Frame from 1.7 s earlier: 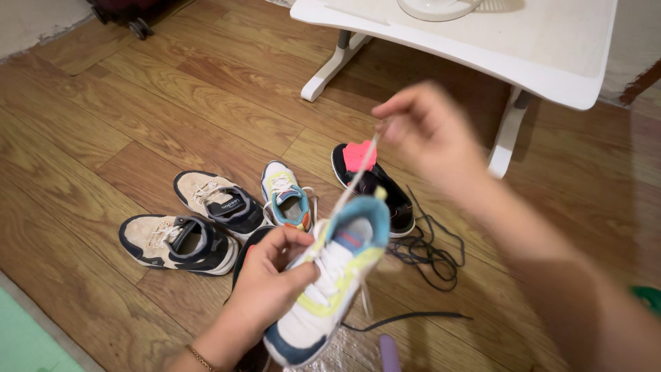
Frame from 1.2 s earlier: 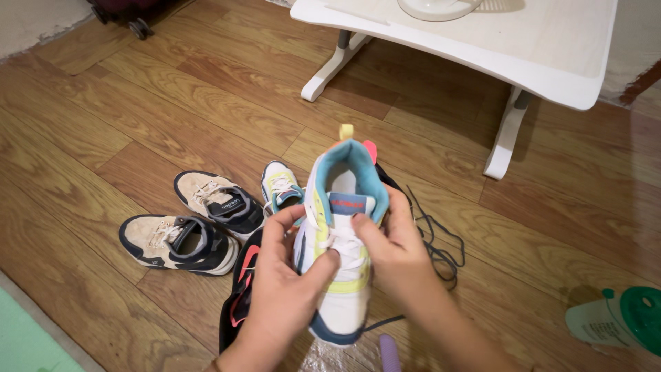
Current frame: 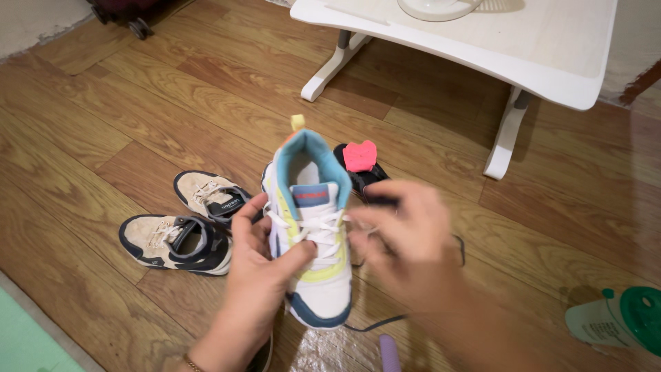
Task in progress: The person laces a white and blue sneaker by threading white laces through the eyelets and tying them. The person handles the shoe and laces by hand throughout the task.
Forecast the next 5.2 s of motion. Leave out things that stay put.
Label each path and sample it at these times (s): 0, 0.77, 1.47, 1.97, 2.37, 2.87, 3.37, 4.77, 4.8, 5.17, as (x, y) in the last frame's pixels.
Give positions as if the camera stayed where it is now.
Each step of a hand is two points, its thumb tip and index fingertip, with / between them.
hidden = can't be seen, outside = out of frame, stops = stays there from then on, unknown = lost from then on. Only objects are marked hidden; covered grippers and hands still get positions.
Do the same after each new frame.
white, blue and yellow sneaker: (312, 232) (310, 236) (330, 228) (328, 216) (328, 206) (324, 210) (326, 238) (331, 257) (331, 257) (327, 246)
white shoelace: (321, 229) (314, 233) (328, 219) (330, 216) (331, 213) (325, 216) (326, 228) (331, 239) stops
left hand: (312, 244)/(270, 196) (308, 246)/(272, 203) (327, 227)/(304, 182) (321, 214)/(318, 199) (318, 214)/(309, 200) (305, 216)/(305, 192) (318, 218)/(307, 205) (315, 234)/(285, 211) (309, 236)/(287, 222) (327, 238)/(289, 193)
right hand: (358, 234)/(363, 210) (328, 235)/(331, 223) (346, 207)/(350, 205) (344, 204)/(348, 199) (346, 205)/(349, 200) (339, 207)/(342, 203) (332, 223)/(338, 204) (348, 220)/(346, 220) (348, 220)/(347, 219) (343, 235)/(346, 221)

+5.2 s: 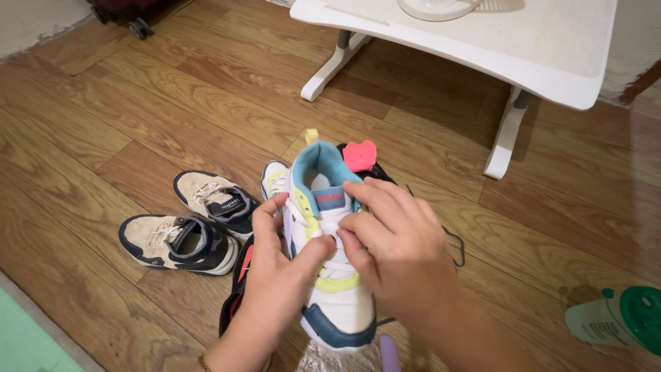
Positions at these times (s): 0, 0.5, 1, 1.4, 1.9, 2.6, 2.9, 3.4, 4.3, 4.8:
white, blue and yellow sneaker: (328, 246) (323, 228) (329, 220) (329, 230) (328, 235) (344, 243) (349, 248) (338, 253) (322, 246) (337, 222)
white shoelace: (335, 243) (343, 233) (346, 230) (333, 243) (332, 238) (342, 236) (343, 235) (336, 238) (322, 234) (345, 212)
left hand: (328, 239)/(290, 193) (339, 243)/(287, 184) (337, 242)/(286, 176) (325, 247)/(303, 182) (335, 254)/(300, 177) (333, 233)/(334, 227) (311, 217)/(328, 208) (340, 265)/(319, 218) (251, 196)/(267, 201) (303, 216)/(254, 196)
right hand: (345, 235)/(347, 222) (355, 223)/(357, 223) (355, 224)/(352, 212) (338, 236)/(331, 214) (343, 231)/(343, 234) (361, 226)/(352, 222) (349, 222)/(350, 216) (337, 226)/(341, 230) (361, 231)/(357, 226) (369, 202)/(375, 203)

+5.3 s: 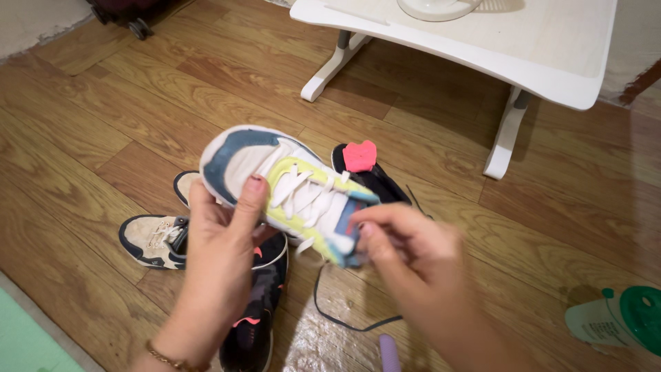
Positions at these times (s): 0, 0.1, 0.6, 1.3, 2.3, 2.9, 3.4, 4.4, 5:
white, blue and yellow sneaker: (294, 193) (301, 195) (320, 191) (317, 189) (323, 202) (325, 207) (329, 205) (337, 207) (344, 217)
white shoelace: (305, 196) (308, 199) (328, 184) (321, 185) (321, 192) (325, 194) (327, 192) (332, 201) (338, 206)
left hand: (256, 181)/(247, 172) (259, 177)/(251, 168) (337, 227)/(268, 172) (302, 234)/(282, 180) (307, 207)/(296, 197) (317, 217)/(310, 207) (314, 216)/(302, 199) (316, 220)/(314, 208) (321, 223)/(318, 211)
right hand: (361, 229)/(349, 220) (369, 231)/(362, 209) (360, 195)/(368, 187) (351, 203)/(358, 197) (339, 227)/(340, 206) (346, 217)/(353, 207) (349, 227)/(344, 206) (340, 236)/(335, 215) (339, 235)/(346, 220)

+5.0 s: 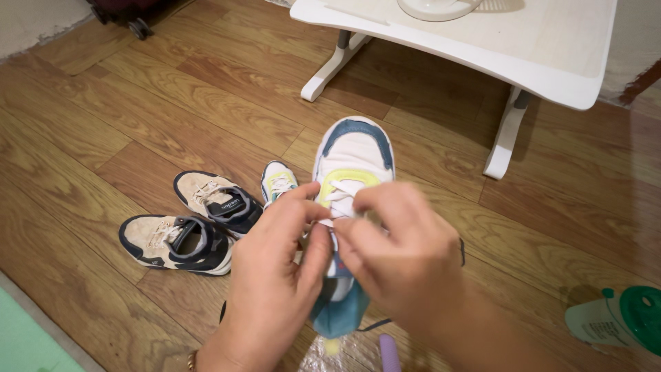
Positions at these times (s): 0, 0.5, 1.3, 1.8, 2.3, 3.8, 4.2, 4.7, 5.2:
white, blue and yellow sneaker: (346, 217) (336, 215) (335, 202) (320, 167) (321, 174) (305, 161) (304, 165) (318, 173) (343, 187)
white shoelace: (340, 207) (333, 209) (334, 197) (320, 169) (319, 172) (310, 170) (323, 175) (321, 163) (354, 172)
left hand: (322, 223)/(319, 211) (319, 235)/(311, 220) (328, 223)/(313, 222) (312, 193)/(296, 194) (314, 196)/(300, 193) (314, 234)/(299, 185) (294, 231)/(290, 176) (300, 229)/(294, 152) (326, 231)/(330, 172)
right hand: (340, 236)/(348, 221) (363, 228)/(379, 226) (369, 232)/(361, 214) (343, 195)/(348, 185) (343, 204)/(338, 182) (375, 202)/(358, 178) (397, 180)/(410, 175) (382, 196)/(378, 177) (370, 234)/(370, 206)

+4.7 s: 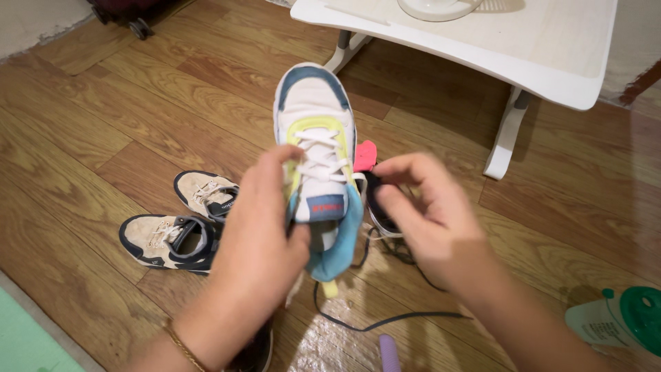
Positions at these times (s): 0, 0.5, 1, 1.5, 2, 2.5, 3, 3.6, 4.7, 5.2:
white, blue and yellow sneaker: (318, 170) (343, 184) (349, 195) (378, 201) (373, 206) (373, 241) (335, 196) (354, 203) (380, 287) (376, 271)
white shoelace: (321, 160) (353, 169) (350, 177) (374, 190) (370, 206) (369, 237) (356, 168) (365, 185) (364, 265) (368, 236)
left hand: (300, 225)/(294, 150) (325, 228)/(330, 169) (334, 231)/(305, 203) (378, 247)/(351, 200) (354, 256)/(333, 152) (365, 294)/(381, 194) (348, 238)/(327, 167) (388, 216)/(327, 182) (354, 282)/(339, 269) (352, 266)/(358, 264)
right hand: (382, 193)/(378, 174) (369, 231)/(370, 203) (397, 242)/(397, 217) (436, 207)/(444, 184) (430, 205)/(428, 179) (411, 225)/(419, 204) (434, 147)/(445, 145) (390, 199)/(410, 213) (397, 267)/(398, 252) (405, 222)/(407, 218)

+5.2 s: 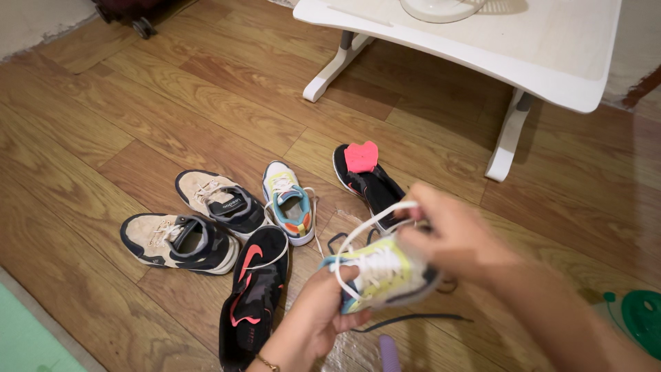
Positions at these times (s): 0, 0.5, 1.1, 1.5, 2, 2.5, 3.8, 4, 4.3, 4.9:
white, blue and yellow sneaker: (378, 273) (350, 251) (349, 232) (371, 220) (362, 201) (372, 201) (382, 165) (377, 174) (372, 185) (371, 180)
white shoelace: (370, 238) (404, 227) (444, 218) (423, 246) (374, 222) (387, 221) (377, 190) stops
left hand: (354, 267)/(360, 265) (323, 253)/(335, 254) (315, 240)/(338, 235) (324, 240)/(355, 229) (333, 255)/(352, 226) (342, 255)/(356, 243) (328, 213)/(365, 199) (326, 212)/(364, 199) (326, 219)/(354, 205) (326, 219)/(353, 202)
right hand: (406, 223)/(409, 220) (494, 153)/(478, 173) (639, 115)/(632, 129) (556, 131)/(544, 132) (374, 242)/(371, 233) (376, 257)/(383, 256) (365, 225)/(370, 219) (359, 228)/(364, 223) (355, 233)/(364, 231) (355, 230)/(368, 231)

